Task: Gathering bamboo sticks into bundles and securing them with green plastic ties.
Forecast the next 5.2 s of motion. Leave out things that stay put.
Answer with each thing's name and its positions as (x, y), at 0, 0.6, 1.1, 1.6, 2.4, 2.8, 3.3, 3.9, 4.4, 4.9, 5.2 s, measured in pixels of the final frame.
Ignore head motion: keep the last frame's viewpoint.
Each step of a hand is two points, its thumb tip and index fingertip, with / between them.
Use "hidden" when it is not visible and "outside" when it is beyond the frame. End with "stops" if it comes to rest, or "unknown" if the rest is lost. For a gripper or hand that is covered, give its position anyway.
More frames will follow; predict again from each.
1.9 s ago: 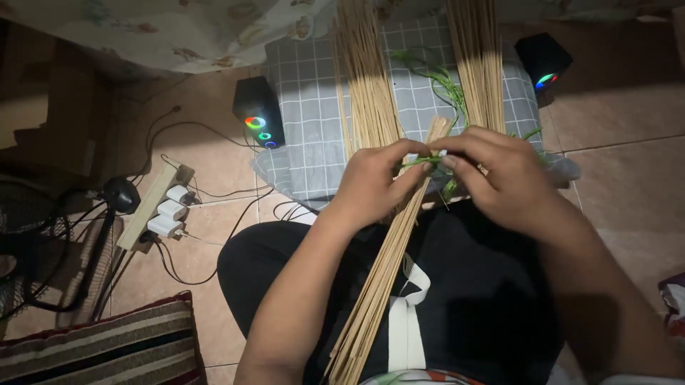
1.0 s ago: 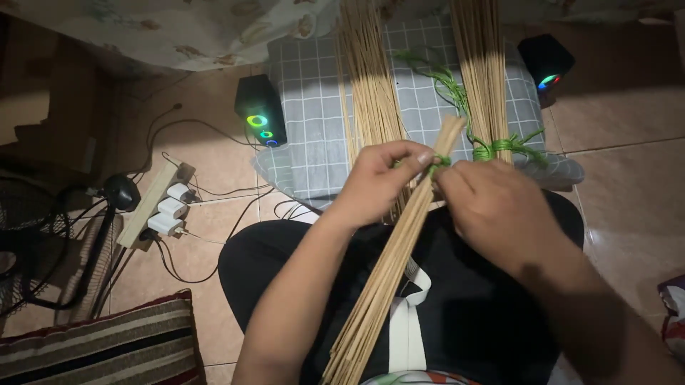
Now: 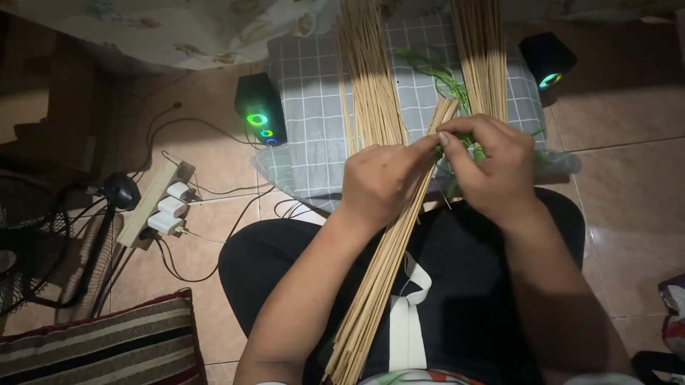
bundle of bamboo sticks: (394, 244) (391, 245) (389, 243) (387, 247) (381, 248) (381, 249) (387, 248) (390, 245) (531, 75) (525, 41) (488, 71)
green plastic tie: (441, 147) (433, 149) (425, 149) (426, 158) (425, 153) (421, 157) (419, 159) (433, 147) (619, 191) (551, 130) (534, 133)
left hand: (427, 147)/(436, 133) (423, 143)/(425, 133) (423, 152)/(431, 145) (412, 151)/(421, 162) (413, 160)/(421, 147) (408, 163)/(420, 149) (396, 145)/(397, 146) (398, 140)/(405, 143) (364, 119)/(372, 113) (376, 136)/(358, 121) (378, 148)/(354, 132)
right hand: (441, 133)/(438, 132) (447, 137)/(444, 134) (443, 143)/(440, 147) (428, 163)/(434, 146) (432, 154)/(432, 156) (438, 163)/(429, 169) (451, 178)/(446, 182) (421, 175)/(415, 167) (612, 189)/(632, 177) (536, 136)/(551, 98) (493, 127)/(509, 104)

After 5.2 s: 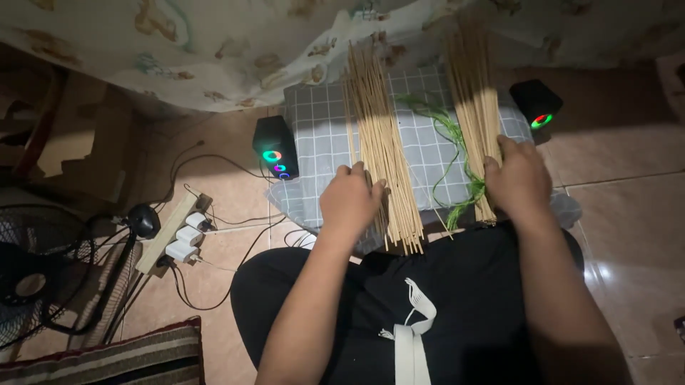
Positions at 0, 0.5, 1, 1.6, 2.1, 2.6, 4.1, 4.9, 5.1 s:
bundle of bamboo sticks: (381, 145) (382, 144) (383, 141) (382, 143) (385, 141) (384, 144) (389, 149) (405, 151) (405, 152)
green plastic tie: (524, 173) (501, 178) stops
left hand: (381, 183)/(359, 168) (398, 178)/(384, 163) (396, 184)/(392, 168) (392, 211)/(387, 184) (391, 215)/(389, 190) (369, 183)/(355, 171) (380, 184)/(377, 182) (392, 183)/(391, 181) (393, 169)/(378, 166)
right hand: (488, 165)/(501, 144) (422, 192)/(422, 177) (427, 199)/(423, 176) (434, 201)/(427, 178) (441, 179)/(432, 165) (426, 208)/(430, 183) (397, 198)/(413, 184) (403, 212)/(408, 186) (405, 216)/(406, 192)

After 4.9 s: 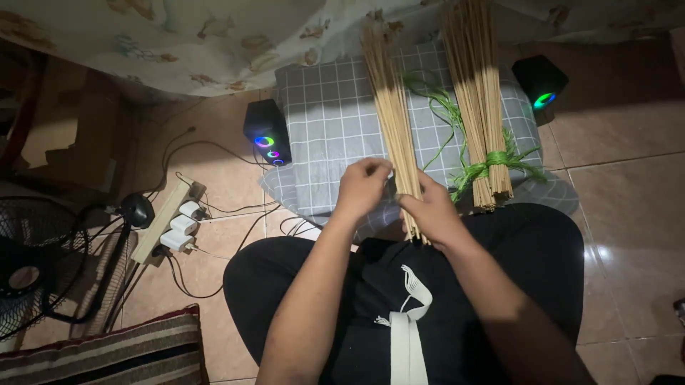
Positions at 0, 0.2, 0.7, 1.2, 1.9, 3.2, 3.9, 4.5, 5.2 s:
bundle of bamboo sticks: (397, 133) (397, 134) (353, 123) (360, 82) (433, 96) (352, 93) (377, 92) (308, 95) (311, 97)
green plastic tie: (444, 108) (444, 108) (444, 108) (444, 108) (444, 108) (444, 108) (429, 118) (409, 135) (457, 111)
left hand: (388, 167)/(387, 165) (388, 153)/(373, 151) (388, 131)/(389, 130) (391, 112)/(381, 109) (399, 160)/(398, 157) (388, 127)/(387, 122) (405, 140)/(399, 130) (348, 130)/(348, 118) (348, 132)/(349, 118)
right hand: (400, 197)/(405, 171) (401, 202)/(403, 177) (383, 215)/(392, 178) (401, 186)/(403, 167) (374, 149)/(407, 107) (455, 163)/(449, 147) (422, 170)/(426, 158) (475, 153)/(472, 128) (584, 130)/(619, 104)

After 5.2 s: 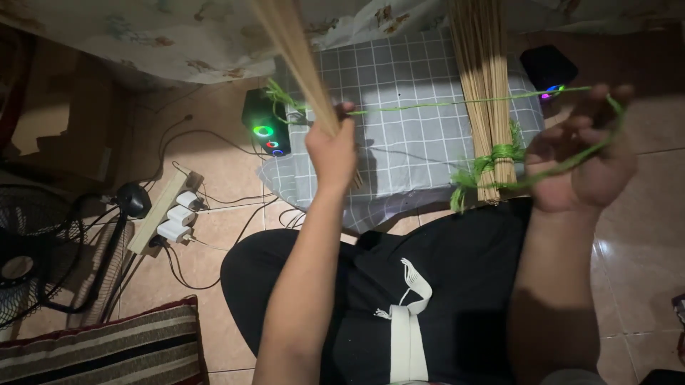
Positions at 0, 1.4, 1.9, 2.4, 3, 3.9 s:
bundle of bamboo sticks: (310, 86) (333, 90) (349, 92) (326, 96) (325, 95) (334, 98)
green plastic tie: (460, 102) (406, 131) (412, 117) (400, 138) (392, 137) (414, 119)
left hand: (348, 123)/(349, 108) (370, 114)/(367, 109) (390, 127)/(390, 128) (381, 122)/(386, 126) (369, 112)/(375, 119) (386, 122)/(398, 145)

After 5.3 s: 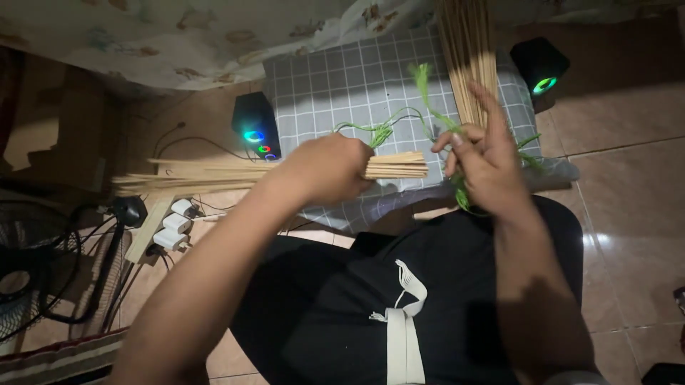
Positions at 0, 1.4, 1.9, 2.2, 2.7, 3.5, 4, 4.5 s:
bundle of bamboo sticks: (273, 173) (315, 176) (258, 163) (220, 149) (248, 165) (289, 186) (297, 187) (286, 179)
green plastic tie: (412, 115) (400, 122) (381, 129) (394, 148) (384, 143) (418, 171) (433, 194) (424, 183)
left hand: (364, 184)/(357, 175) (388, 178)/(396, 165) (357, 136)/(362, 135) (359, 150)/(354, 157) (361, 136)/(353, 141) (393, 175)/(388, 177) (406, 187)/(397, 192) (396, 173)/(389, 177)
right hand: (456, 136)/(464, 94) (413, 165)/(414, 148) (405, 182)/(401, 177) (431, 177)/(421, 169) (402, 205)/(409, 209) (424, 220)/(425, 227) (450, 138)/(443, 127) (460, 237)/(462, 232)

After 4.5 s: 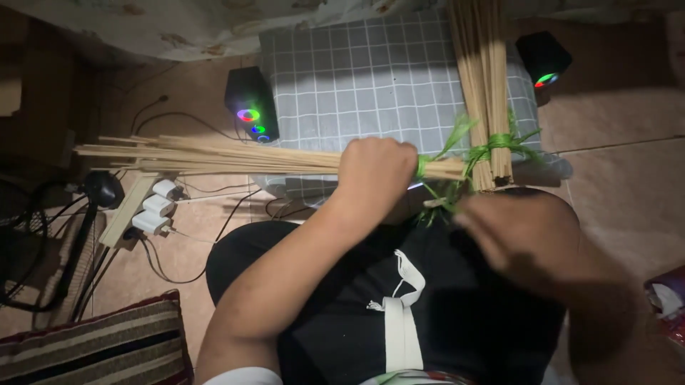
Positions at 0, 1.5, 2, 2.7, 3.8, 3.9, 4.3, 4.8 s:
bundle of bamboo sticks: (284, 161) (304, 179) (321, 194) (304, 181) (451, 107) (477, 96) (528, 71) (429, 137)
green plastic tie: (430, 171) (427, 175) (442, 209) (429, 188) (539, 58) (569, 42) (618, 3) (507, 79)
left hand: (401, 159)/(393, 164) (393, 162)/(395, 164) (417, 193)/(413, 192) (405, 179)/(400, 177) (514, 93)/(525, 8) (540, 83)/outside (584, 48)/outside (466, 127)/(464, 82)
right hand: (466, 227)/(467, 222) (425, 222)/(424, 234) (451, 174)/(443, 172) (471, 162)/(464, 157) (563, 95)/(565, 102) (588, 75)/(588, 78) (628, 29)/(640, 34) (574, 108)/(563, 113)

